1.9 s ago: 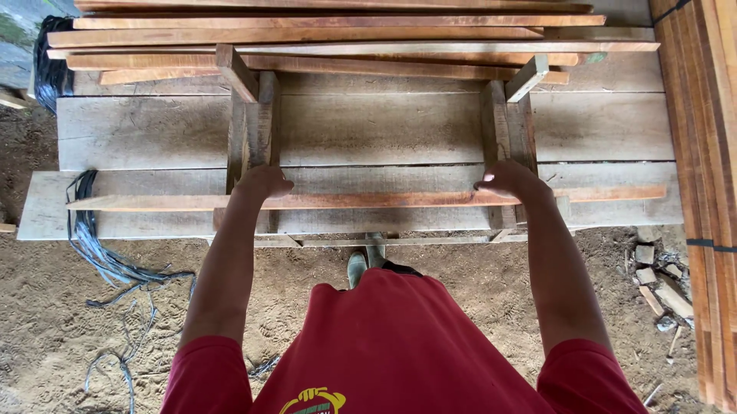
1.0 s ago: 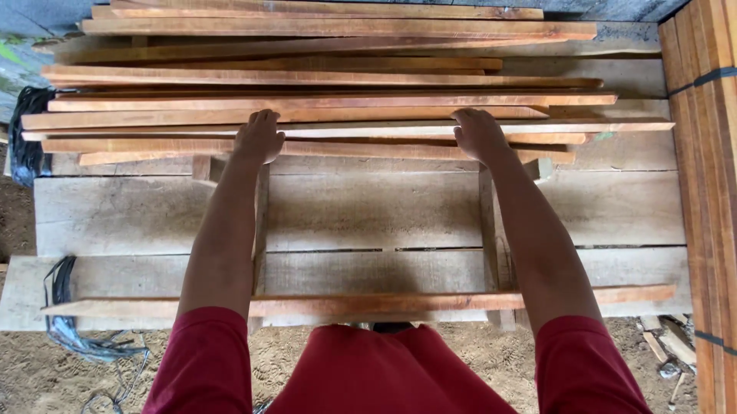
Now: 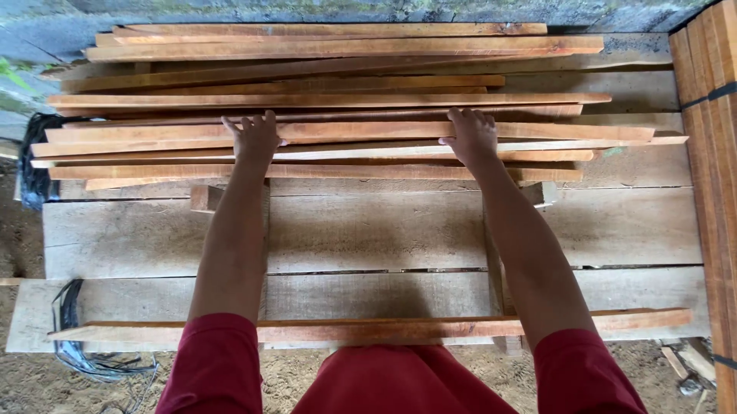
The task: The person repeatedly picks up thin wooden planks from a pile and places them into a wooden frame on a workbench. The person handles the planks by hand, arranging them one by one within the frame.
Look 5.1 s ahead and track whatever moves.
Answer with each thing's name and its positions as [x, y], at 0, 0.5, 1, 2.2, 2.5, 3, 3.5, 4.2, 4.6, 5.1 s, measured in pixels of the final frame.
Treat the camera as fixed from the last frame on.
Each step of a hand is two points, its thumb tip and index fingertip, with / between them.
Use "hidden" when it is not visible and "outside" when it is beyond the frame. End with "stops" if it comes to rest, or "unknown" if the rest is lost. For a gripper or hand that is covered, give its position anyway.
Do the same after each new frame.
long orange wooden plank: [349, 131] [352, 143] [330, 229] [337, 307] [342, 303] [342, 298] [341, 305] [349, 292] stops
left hand: [273, 140]/[266, 115] [280, 150]/[247, 131] [335, 224]/[319, 220] [285, 305]/[279, 289] [264, 308]/[261, 288] [265, 296]/[249, 282] [261, 307]/[255, 290] [342, 291]/[342, 275] [267, 285]/[266, 277] [250, 289]/[247, 280]
right hand: [447, 141]/[451, 119] [476, 140]/[489, 121] [371, 207]/[377, 213] [463, 317]/[467, 291] [468, 311]/[472, 286] [477, 302]/[482, 278] [472, 310]/[478, 287] [395, 300]/[398, 289] [470, 301]/[473, 288] [492, 299]/[495, 293]

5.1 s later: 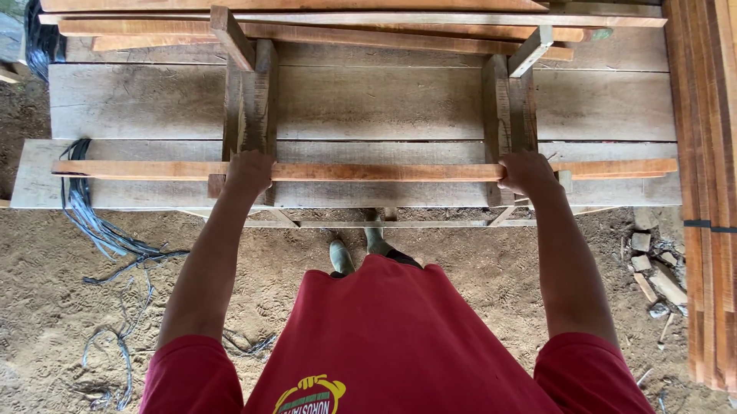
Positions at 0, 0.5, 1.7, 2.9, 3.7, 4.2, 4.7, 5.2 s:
reddish plank with pale pointed tip: hidden [366, 181] hidden hidden [358, 136] [358, 136] [366, 136] [362, 164]
long orange wooden plank: [365, 173] [367, 169] [373, 169] [370, 136] [370, 165] [372, 167] [379, 169] [379, 169]
left hand: [270, 179]/[267, 173] [280, 181]/[270, 163] [284, 182]/[281, 163] [287, 150]/[283, 121] [292, 178]/[292, 158] [296, 163]/[289, 162] [286, 143]/[281, 125] [287, 165]/[281, 158]
right hand: [501, 184]/[504, 180] [497, 183]/[502, 162] [495, 182]/[496, 162] [475, 151]/[478, 122] [465, 176]/[472, 156] [462, 166]/[474, 156] [468, 145]/[476, 128] [468, 172]/[477, 160]

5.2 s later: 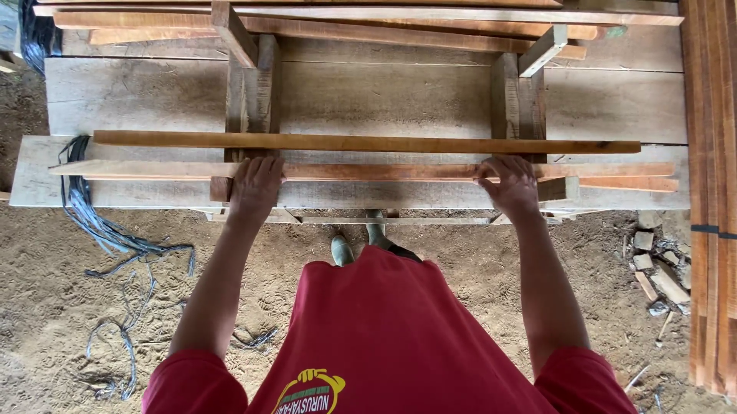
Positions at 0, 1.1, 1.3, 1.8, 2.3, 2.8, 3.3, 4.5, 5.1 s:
orange-brown plank with dark knot: [366, 144] [366, 144] [366, 144] [366, 144] [370, 152] [362, 147] [357, 168] stops
left hand: [286, 172]/[280, 165] [285, 180]/[284, 159] [283, 181]/[280, 165] [287, 168]/[283, 166] [294, 155]/[284, 142] [304, 159]/[280, 133] [293, 180]/[283, 162] [283, 187]/[283, 164] [346, 179]/[345, 167]
right hand: [472, 181]/[481, 168] [486, 181]/[489, 161] [485, 182]/[488, 165] [487, 170]/[491, 172] [475, 160]/[479, 148] [473, 165]/[490, 140] [482, 181]/[484, 164] [485, 185]/[488, 164] [415, 184]/[414, 169]

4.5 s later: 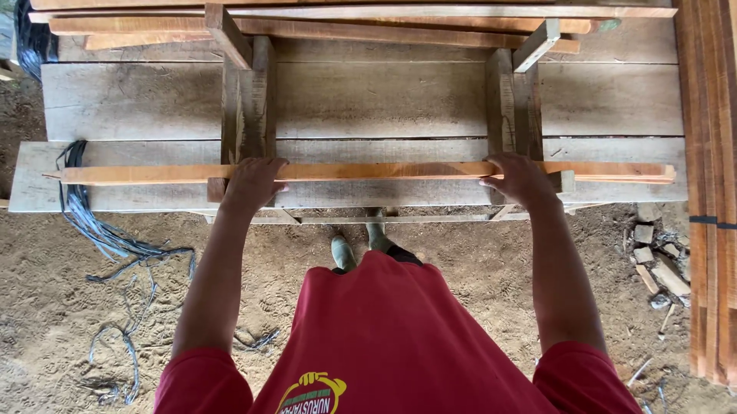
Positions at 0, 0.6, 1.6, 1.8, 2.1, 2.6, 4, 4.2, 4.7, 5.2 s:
orange-brown plank with dark knot: [363, 171] [360, 170] [371, 172] [367, 174] [368, 180] [379, 178] stops
left hand: [282, 188]/[283, 166] [345, 179]/[345, 167] [267, 182]/[266, 172] [268, 186]/[265, 174] [279, 193]/[271, 175] [283, 140]/[241, 104] [316, 156]/[308, 166] [314, 164]/[302, 171] [324, 164]/[303, 157] [312, 107]/[308, 104]
right hand: [484, 182]/[487, 162] [414, 183]/[413, 168] [508, 183]/[511, 178] [505, 185]/[510, 177] [496, 193]/[508, 184] [502, 135]/[534, 110] [457, 134]/[468, 139] [457, 166]/[471, 169] [464, 163]/[460, 168] [464, 97]/[470, 93]

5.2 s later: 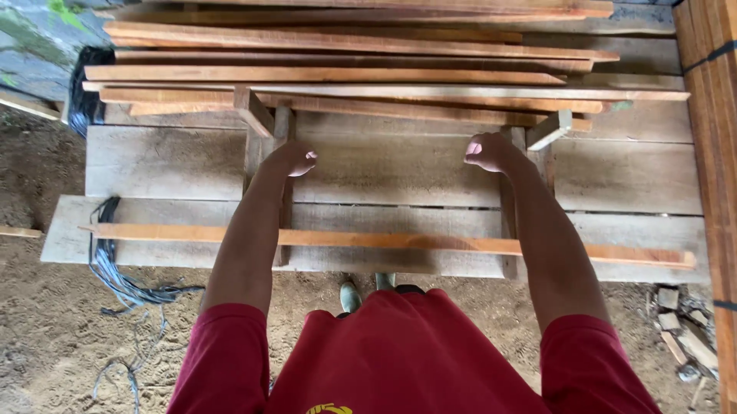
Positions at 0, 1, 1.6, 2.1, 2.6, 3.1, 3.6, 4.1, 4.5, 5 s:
brown plank with tapered end: [360, 44] [353, 48] [378, 48] [408, 104] [376, 202] [377, 220] [375, 231] [383, 226] [404, 225] [399, 220]
left hand: [317, 161]/[315, 156] [289, 62]/[292, 47] [304, 71]/[296, 55] [337, 130]/[324, 98] [330, 206]/[320, 199] [331, 218]/[316, 229] [346, 229]/[329, 237] [350, 231]/[331, 226] [321, 222]/[309, 212] [321, 215]/[306, 208]
right hand: [464, 160]/[470, 155] [447, 64]/[452, 54] [477, 61]/[486, 48] [479, 108]/[478, 96] [433, 213]/[440, 203] [431, 220]/[440, 231] [421, 234]/[435, 242] [453, 234]/[471, 239] [504, 231]/[506, 218] [498, 219]/[512, 220]

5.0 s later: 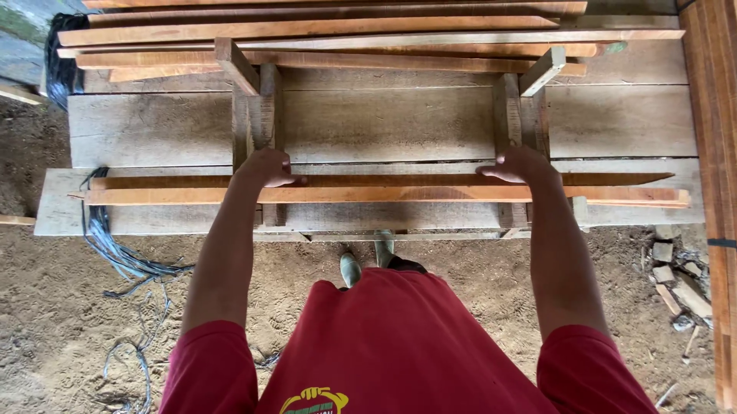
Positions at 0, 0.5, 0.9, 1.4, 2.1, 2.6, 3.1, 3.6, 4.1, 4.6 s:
brown plank with tapered end: [381, 181] [372, 163] [372, 163] [372, 163] [372, 163] [372, 163] [372, 163] [372, 163] hidden hidden
orange plank with pointed end: [310, 28] [310, 28] [310, 28] [310, 28] [324, 21] outside [338, 44] [353, 126] [350, 148] [359, 148]
left hand: [302, 182]/[287, 177] [304, 168]/[286, 162] [292, 85]/[284, 85] [281, 43]/[278, 28] [282, 53]/[276, 31] [298, 14]/outside [321, 77]/[294, 51] [328, 145]/[317, 128] [304, 151]/[305, 154] [322, 155]/[321, 153]
right hand: [484, 173]/[499, 175] [469, 160]/[489, 162] [455, 69]/[464, 67] [429, 25]/[433, 12] [416, 33]/[429, 8] outside [391, 70]/[414, 48] [408, 144]/[414, 127] [429, 155]/[429, 149] [430, 156]/[425, 147]

